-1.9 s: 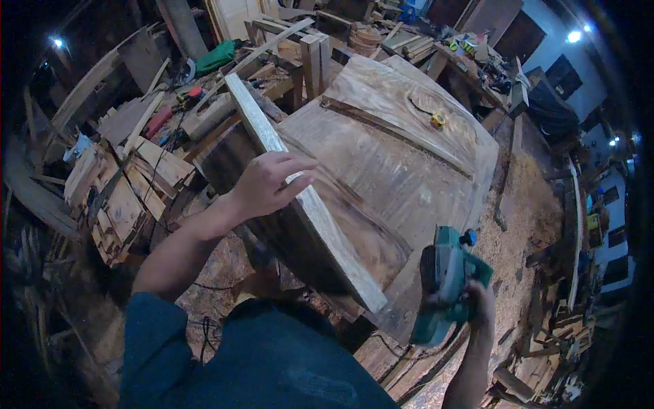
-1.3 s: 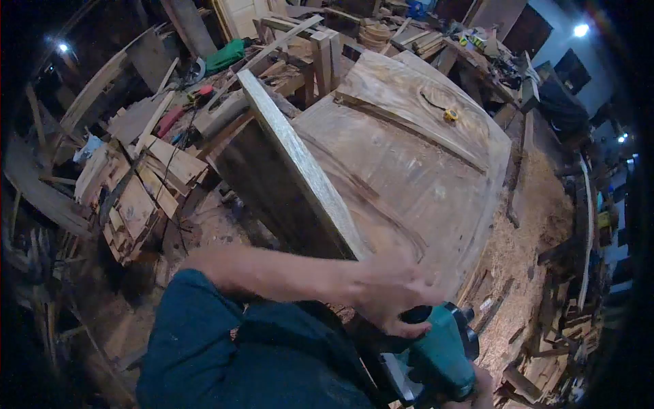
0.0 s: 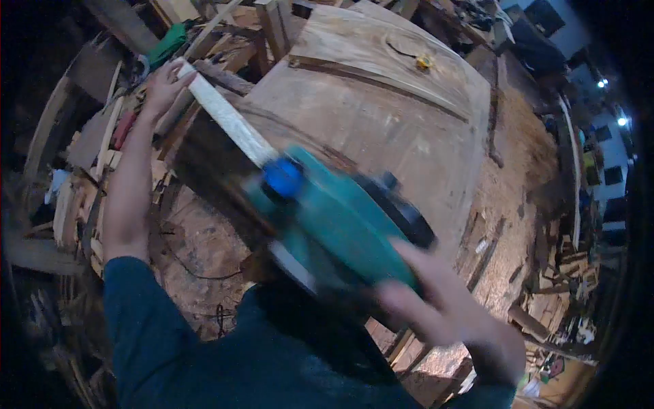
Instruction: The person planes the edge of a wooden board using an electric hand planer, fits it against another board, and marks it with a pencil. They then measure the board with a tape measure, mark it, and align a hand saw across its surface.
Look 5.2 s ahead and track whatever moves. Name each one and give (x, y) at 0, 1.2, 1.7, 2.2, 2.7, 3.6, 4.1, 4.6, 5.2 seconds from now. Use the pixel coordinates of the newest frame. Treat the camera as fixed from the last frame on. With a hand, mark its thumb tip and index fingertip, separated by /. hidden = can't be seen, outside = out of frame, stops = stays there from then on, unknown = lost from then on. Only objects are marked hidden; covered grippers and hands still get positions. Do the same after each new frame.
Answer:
teal electric hand planer: (342, 225) (331, 238) (342, 245) (170, 72) (273, 163) (268, 156) (487, 261) (452, 204) (455, 194)
light wooden board with dark knots: (240, 164) (248, 164) (244, 154) (239, 171) (212, 127) (224, 135) (258, 171) (264, 185) (256, 170)
left hand: (195, 73)/(184, 61) (176, 61)/(182, 65) (183, 70)/(198, 69) (178, 82)/(196, 79) (188, 74)/(206, 74) (192, 73)/(211, 74) (172, 60)/(173, 57) (192, 63)/(179, 58) (194, 49)/(198, 73)
right hand: (373, 297)/(363, 266) (365, 327)/(358, 272) (372, 337)/(367, 302) (142, 32)/(157, 49) (288, 207)/(294, 158) (235, 195)/(273, 163) (512, 263)/(514, 255) (474, 188)/(472, 192) (386, 282)/(376, 288)

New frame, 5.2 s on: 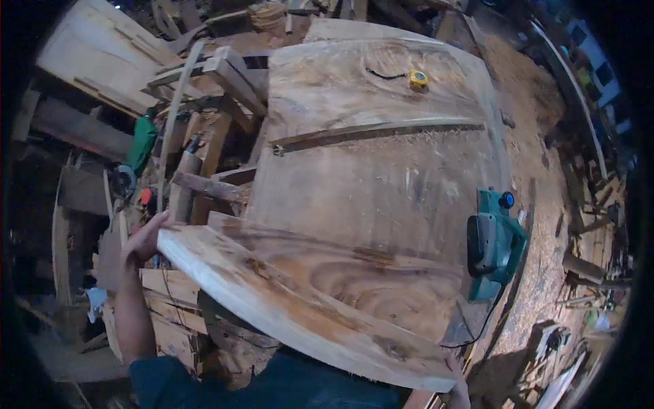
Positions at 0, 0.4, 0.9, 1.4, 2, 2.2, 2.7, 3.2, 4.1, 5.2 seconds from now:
light wooden board with dark knots: (296, 312) (316, 266) (342, 202) (346, 207) (342, 206) (342, 205) (345, 214) (355, 213) (348, 214) (349, 223)
left hand: (162, 210)/(183, 226) (169, 207)/(185, 195) (227, 182)/(229, 177) (227, 187)/(232, 185) (227, 197)/(230, 190) (228, 197)/(231, 190) (230, 202)/(233, 195) (294, 171)/(288, 150) (365, 171)/(350, 164) (360, 170)/(347, 159)
right hand: (445, 357)/(437, 356) (472, 317)/(479, 295) (452, 219)/(459, 211) (452, 247)/(462, 244) (451, 260)/(457, 258) (452, 261)/(457, 257) (453, 262)/(459, 257) (451, 267)/(457, 259) (435, 264)/(453, 248) (482, 253)/(469, 247)

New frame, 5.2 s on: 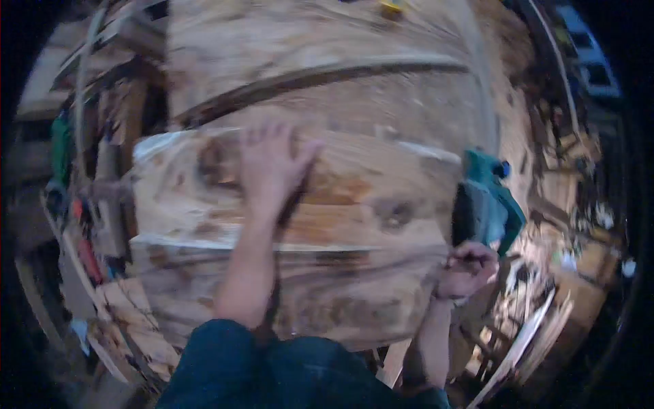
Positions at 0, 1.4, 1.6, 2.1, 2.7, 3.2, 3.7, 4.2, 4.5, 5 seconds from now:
light wooden board with dark knots: (301, 190) (309, 180) (306, 175) (295, 168) (295, 168) (300, 160) (299, 168) (297, 167) (296, 167) (301, 175)
left hand: (313, 143)/(290, 125) (325, 148)/(296, 124) (330, 163)/(304, 124) (318, 289)/(301, 250) (109, 247)/(114, 239) (142, 233)/(145, 230) (143, 236)/(150, 231) (143, 237)/(150, 234) (145, 240)/(152, 232) (143, 242)/(154, 227)
right hand: (489, 269)/(473, 254) (423, 263)/(453, 244) (423, 263)/(451, 244) (421, 266)/(446, 246) (421, 262)/(446, 245) (431, 243)/(448, 235) stops

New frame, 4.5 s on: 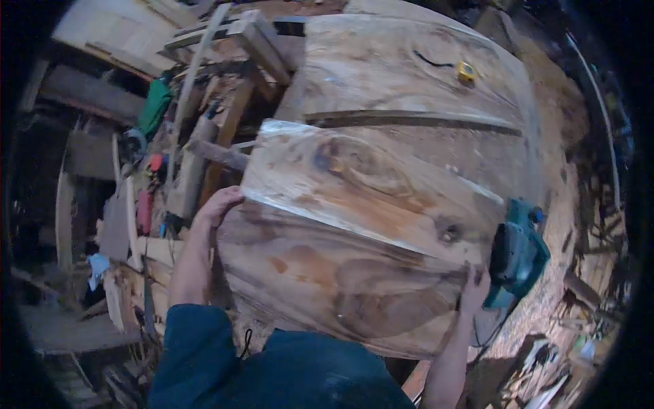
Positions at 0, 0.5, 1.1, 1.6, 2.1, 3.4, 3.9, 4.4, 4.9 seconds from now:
teal electric hand planer: (518, 254) (518, 254) (518, 254) (518, 254) (518, 254) (514, 291) (463, 385) (431, 386) (413, 369)
light wooden board with dark knots: (375, 189) (378, 197) (375, 192) (376, 178) (347, 230) (324, 258) (313, 253) (318, 248) (305, 237)
left hand: (244, 194)/(251, 192) (244, 194)/(253, 189) (240, 187)/(247, 183) (219, 105)/(217, 129) (195, 73)/(193, 95) (236, 249)/(198, 214) (207, 180)/(169, 159) (206, 181)/(166, 163) (212, 169)/(182, 149)
right hand: (473, 268)/(484, 266) (471, 269)/(486, 265) (474, 270)/(485, 263) (504, 261)/(519, 249) (477, 346)/(496, 334) (528, 294)/(530, 280) outside outside outside

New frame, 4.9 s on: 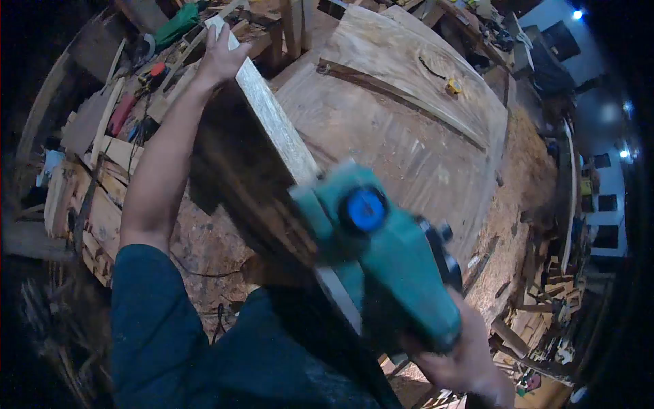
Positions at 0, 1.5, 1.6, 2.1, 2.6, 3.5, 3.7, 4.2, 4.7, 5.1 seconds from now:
teal electric hand planer: (380, 256) (467, 224) stops
light wooden board with dark knots: (271, 169) (273, 186) (277, 181) (286, 172) (299, 160) (358, 131) (354, 138) (357, 148) (358, 150) (366, 145)
left hand: (245, 50)/(232, 26) (238, 47)/(220, 27) (246, 44)/(226, 24) (244, 32)/(219, 19) (216, 34)/(217, 36) (258, 71)/(263, 67) (254, 77)/(259, 72) (248, 83)/(251, 78) (248, 91)/(250, 89) (335, 85)/(336, 72)
right hand: (402, 343)/(413, 302) (487, 215)/(488, 213) (488, 213)/(489, 212) (389, 309)/(390, 286) (409, 277)/(407, 269) (437, 203)/(444, 209) (432, 206)/(439, 210) (429, 222)/(435, 221) (426, 235)/(431, 232) (428, 232)/(430, 233)

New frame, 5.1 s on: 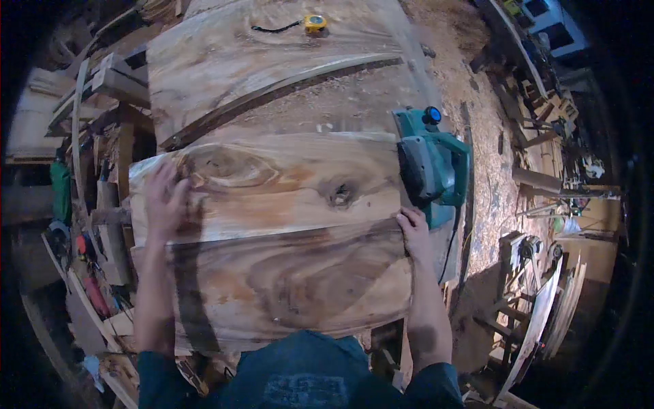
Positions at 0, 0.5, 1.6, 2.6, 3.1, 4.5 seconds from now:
light wooden board with dark knots: (271, 186) (277, 188) (236, 192) (256, 184) (256, 184) (265, 230)
left hand: (184, 182)/(174, 164) (255, 147)/(240, 142) (244, 148)/(231, 143) (305, 275)/(274, 246) (191, 349)/(184, 344) (168, 114)/(164, 107)
right hand: (397, 217)/(400, 210) (402, 215)/(415, 202) (366, 241)/(384, 219) (456, 203)/(478, 186) (460, 213)/(483, 201) (331, 355)/(346, 342)

